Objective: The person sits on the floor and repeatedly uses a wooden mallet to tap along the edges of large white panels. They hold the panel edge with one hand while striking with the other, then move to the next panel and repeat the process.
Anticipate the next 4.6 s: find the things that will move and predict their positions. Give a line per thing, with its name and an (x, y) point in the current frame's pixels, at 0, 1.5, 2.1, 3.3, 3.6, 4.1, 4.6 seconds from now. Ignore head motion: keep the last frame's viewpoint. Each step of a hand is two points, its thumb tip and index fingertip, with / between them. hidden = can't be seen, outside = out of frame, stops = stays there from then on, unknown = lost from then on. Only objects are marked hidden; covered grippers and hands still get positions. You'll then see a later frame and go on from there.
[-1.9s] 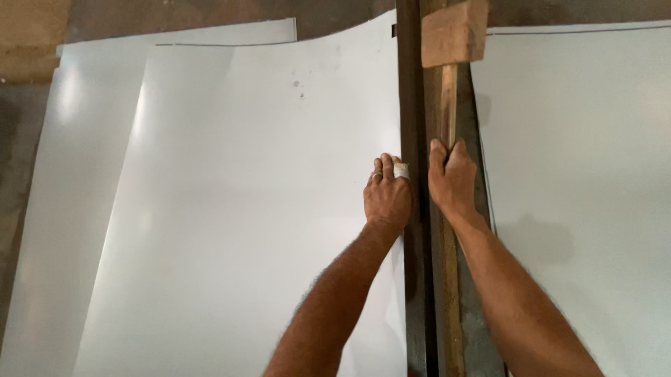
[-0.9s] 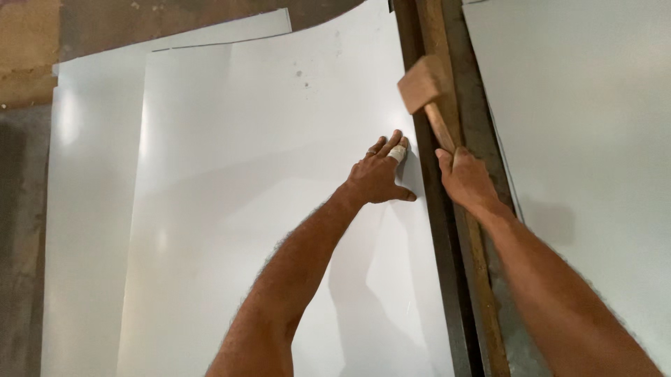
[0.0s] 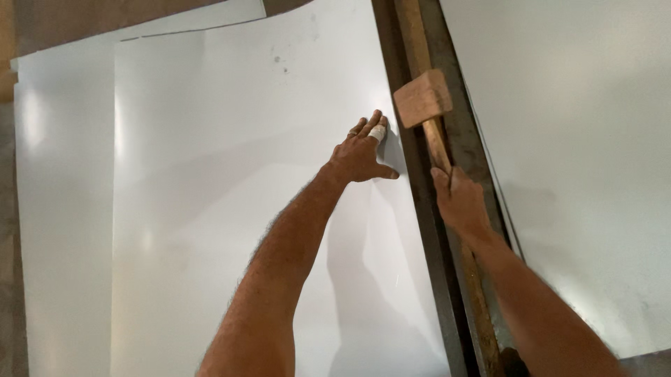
wooden mallet: (429, 118) (481, 202) (502, 237) (508, 296) (489, 316) outside outside
large white panel: (262, 194) (275, 211) (278, 214) (276, 213) (283, 215) (281, 215) (286, 211)
left hand: (395, 181)/(384, 117) (386, 180)/(399, 147) (383, 213)/(403, 174) (385, 271)/(410, 236) (386, 268)/(410, 236) (382, 268)/(407, 236) (379, 266)/(402, 236)
right hand: (434, 174)/(445, 188) (459, 256)/(461, 271) (467, 288)/(465, 297) (474, 343)/(475, 348) (467, 362)/(472, 366) outside outside

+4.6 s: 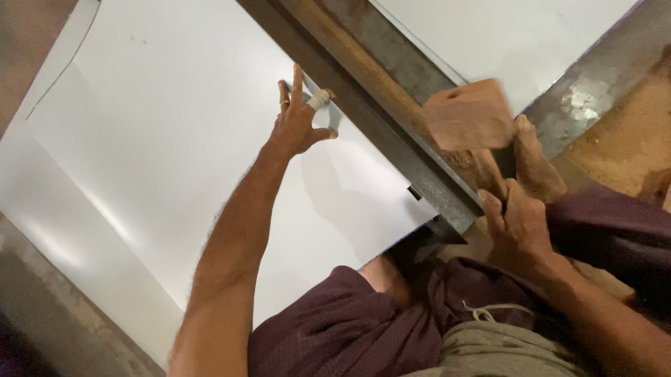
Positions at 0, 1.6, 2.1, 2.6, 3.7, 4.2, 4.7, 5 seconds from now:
wooden mallet: (477, 139) (586, 112) stops
large white panel: (220, 147) (151, 163) (126, 43) outside outside outside stops
large white panel: (73, 241) (73, 241) (73, 241) (73, 241) (73, 241) (73, 241) (73, 241) (154, 207)
right hand: (483, 202)/(493, 204) (359, 133)/(349, 128) outside outside (540, 57)/(539, 72) (445, 77)/(450, 75) (332, 184)/(339, 177) (300, 185)/(316, 170)

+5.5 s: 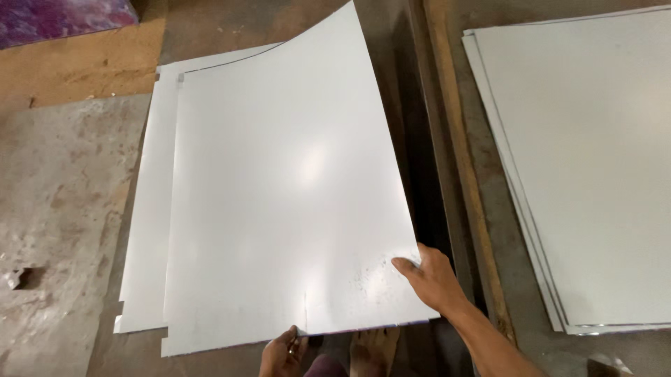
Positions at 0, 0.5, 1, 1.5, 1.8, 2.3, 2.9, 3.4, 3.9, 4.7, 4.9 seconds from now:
wooden mallet: outside outside outside outside outside outside (542, 373) (495, 353) (525, 359) (527, 357) (477, 352)
large white panel: (294, 194) (351, 220) (357, 231) (459, 273) (526, 278) (433, 274) (438, 274) (457, 281) (468, 285) (513, 293) (512, 295)
left hand: (293, 323)/(299, 326) (316, 326)/(321, 335) (316, 334)/(309, 339) (444, 280)/(461, 267) (436, 285)/(445, 270) (434, 284)/(440, 274) (435, 285)/(443, 276) (434, 284)/(441, 275) (434, 284)/(443, 273) (433, 282)/(445, 271) (432, 277)/(442, 267)
right hand: (394, 260)/(402, 252) (462, 307)/(472, 308) (447, 287)/(455, 289) (510, 316)/(516, 320) outside outside outside outside outside outside outside

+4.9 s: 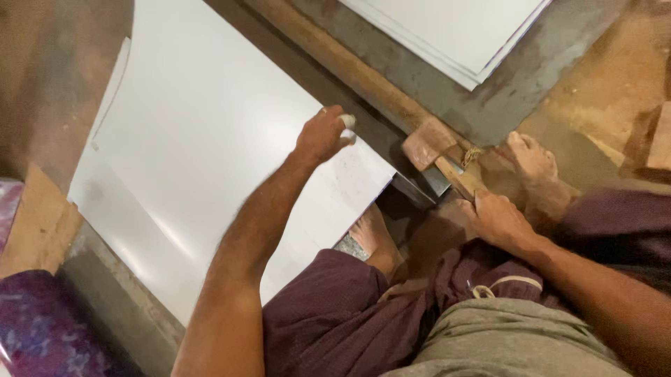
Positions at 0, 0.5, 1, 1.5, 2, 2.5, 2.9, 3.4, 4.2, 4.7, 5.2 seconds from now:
wooden mallet: (438, 158) outside (325, 14) outside outside outside outside outside outside outside outside
large white panel: (225, 147) (229, 153) (229, 154) (223, 146) (217, 141) (214, 136) (209, 136) stops
left hand: (349, 143)/(350, 128) (381, 182)/(402, 159) (317, 77)/(293, 60) (270, 31)/(250, 26) (276, 33)/(257, 25) (277, 32)/(258, 26) (277, 36)/(258, 30) (277, 37)/(260, 32) (275, 40)/(255, 30) (275, 36)/(252, 29) (272, 34)/(253, 27)
right hand: (464, 200)/(477, 195) (427, 7)/(440, 12) (362, 63)/(378, 72) outside outside outside outside outside outside outside outside

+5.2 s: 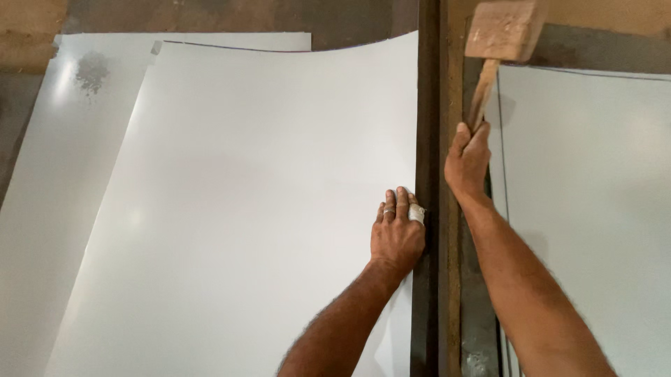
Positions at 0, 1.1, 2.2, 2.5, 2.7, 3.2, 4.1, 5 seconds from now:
wooden mallet: (494, 55) (486, 64) (446, 165) (448, 165) (523, 173) (507, 155) (508, 123) (490, 166)
large white panel: (262, 204) (255, 209) (256, 207) (256, 205) (257, 206) (258, 205) (257, 203) (265, 225)
left hand: (415, 222)/(408, 195) (414, 216)/(408, 189) (411, 213)/(406, 185) (412, 212)/(406, 186) (410, 211)/(404, 186) (409, 213)/(405, 186) (407, 214)/(404, 186) (411, 283)/(395, 221)
right hand: (464, 122)/(467, 125) (468, 143)/(462, 156) (435, 213)/(435, 227) (442, 212)/(428, 227) (477, 203)/(458, 215) (464, 194)/(449, 207) (466, 159)/(453, 174) (482, 223)/(469, 238)

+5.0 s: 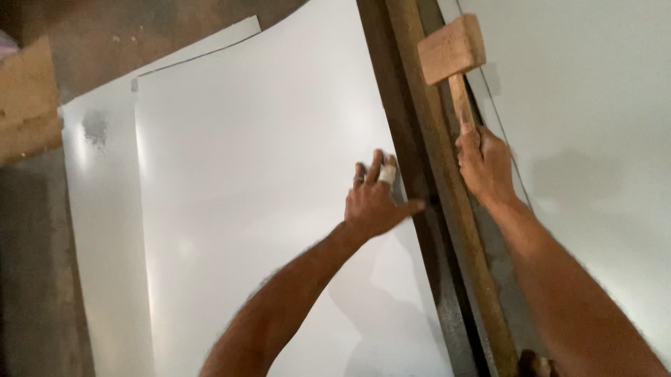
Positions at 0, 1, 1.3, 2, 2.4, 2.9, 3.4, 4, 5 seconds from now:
wooden mallet: (455, 71) (446, 136) (428, 166) (464, 205) (436, 245) (481, 278) (500, 316) (494, 352) outside
large white panel: (273, 204) (289, 222) (293, 221) (296, 225) (295, 231) (291, 233) (298, 228) (298, 232) (292, 236)
left hand: (419, 210)/(388, 160) (412, 252)/(394, 179) (410, 251)/(391, 179) (403, 246)/(385, 178) (400, 247)/(384, 178) (397, 243)/(411, 205) (392, 241)/(405, 211) (397, 255)/(402, 224) (390, 259)/(397, 223)
right hand: (465, 130)/(462, 149) (443, 187)/(455, 199) (446, 210)/(457, 220) (454, 265)/(462, 280) (455, 297)/(469, 310) (467, 336)/(475, 347) outside outside outside

